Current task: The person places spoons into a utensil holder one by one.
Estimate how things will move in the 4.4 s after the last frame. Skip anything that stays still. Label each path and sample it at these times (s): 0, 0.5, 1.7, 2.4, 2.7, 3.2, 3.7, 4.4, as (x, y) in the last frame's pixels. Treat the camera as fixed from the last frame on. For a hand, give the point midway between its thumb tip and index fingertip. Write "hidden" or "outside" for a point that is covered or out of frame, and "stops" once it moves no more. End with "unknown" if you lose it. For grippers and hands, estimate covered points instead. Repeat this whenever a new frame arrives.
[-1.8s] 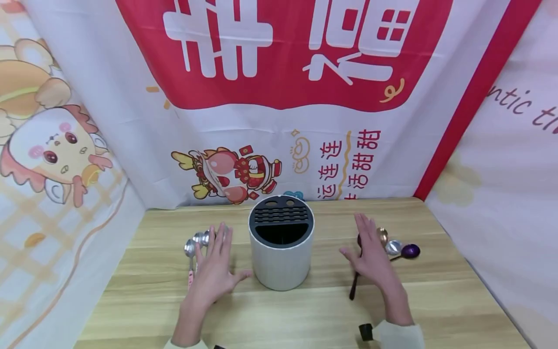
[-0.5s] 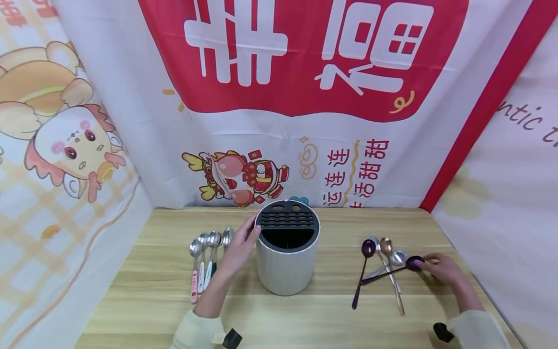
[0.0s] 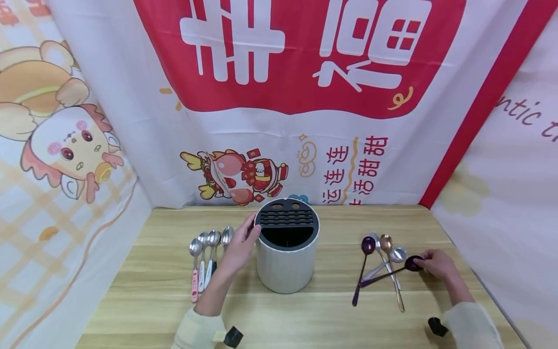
purple long-handled spoon: (393, 271) (395, 269) (396, 255) (389, 239) (385, 233) (374, 223) (365, 209) (347, 200)
right hand: (414, 261) (411, 252) (414, 224) (408, 210) (405, 203) (395, 192) (389, 180) (369, 171)

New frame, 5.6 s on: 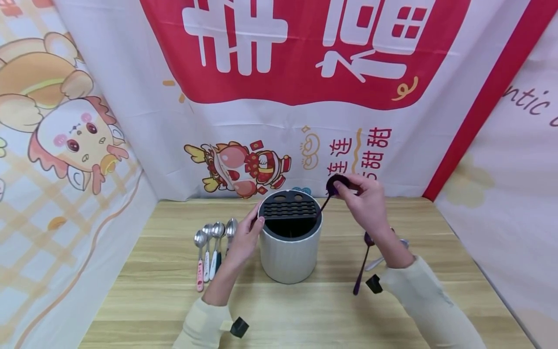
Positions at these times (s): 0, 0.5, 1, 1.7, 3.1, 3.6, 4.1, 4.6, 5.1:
right hand: (329, 181) (317, 191) (310, 198) (310, 200) (349, 208) (360, 214) (367, 226) (367, 230) (368, 232)

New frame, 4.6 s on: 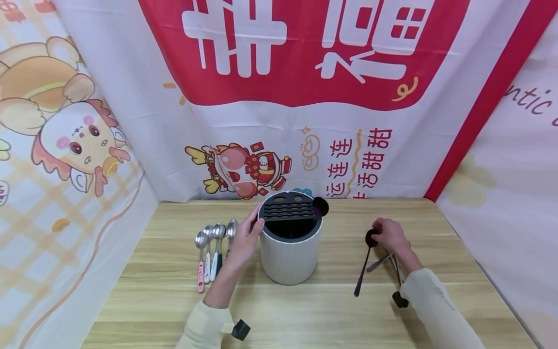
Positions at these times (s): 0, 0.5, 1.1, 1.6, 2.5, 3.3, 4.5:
purple long-handled spoon: (366, 261) (366, 262) (366, 262) (367, 262) (369, 257) (367, 244) (367, 227)
right hand: (368, 231) (369, 233) (369, 231) (371, 230) (374, 222) (377, 212) (383, 194)

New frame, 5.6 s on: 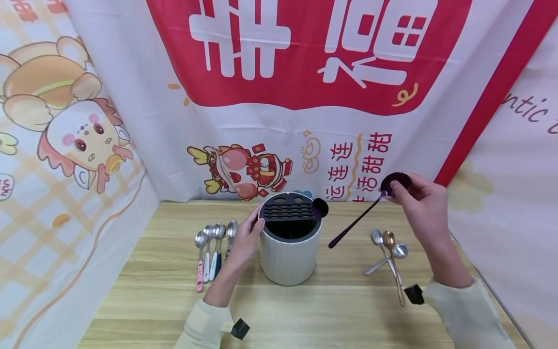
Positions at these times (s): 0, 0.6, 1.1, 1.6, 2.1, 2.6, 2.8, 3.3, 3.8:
purple long-handled spoon: (368, 210) (362, 198) (348, 193) (334, 200) (326, 199) (320, 201) (317, 201) (314, 206) (315, 205)
right hand: (385, 182) (382, 171) (366, 167) (343, 175) (325, 185) (313, 192) (309, 195) (301, 205) (302, 205)

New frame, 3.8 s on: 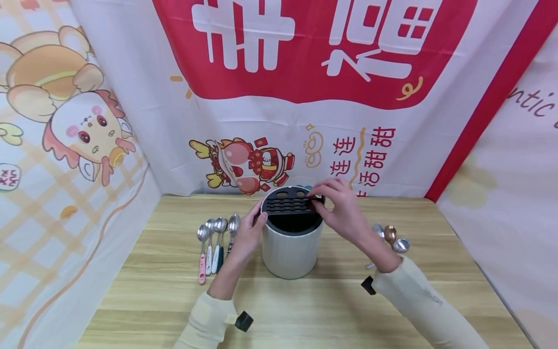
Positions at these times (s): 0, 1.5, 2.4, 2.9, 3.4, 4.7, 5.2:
rose-gold long-handled spoon: (391, 238) (391, 238) (391, 238) (391, 238) (391, 238) (398, 257) (390, 255)
right hand: (305, 199) (360, 196) (374, 206) (382, 218) (383, 227) (387, 227) (388, 223)

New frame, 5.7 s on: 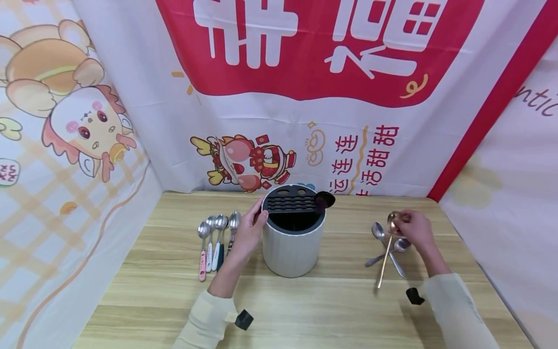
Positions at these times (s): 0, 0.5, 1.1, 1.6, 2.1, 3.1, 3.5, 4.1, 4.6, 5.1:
rose-gold long-handled spoon: (387, 249) (386, 246) (385, 241) (383, 235) (379, 223) (365, 208) (357, 200) (349, 191) (337, 194) (328, 200)
right hand: (391, 218) (394, 215) (397, 209) (396, 201) (397, 189) (388, 169) (381, 158) (370, 151) (357, 157) (338, 169)

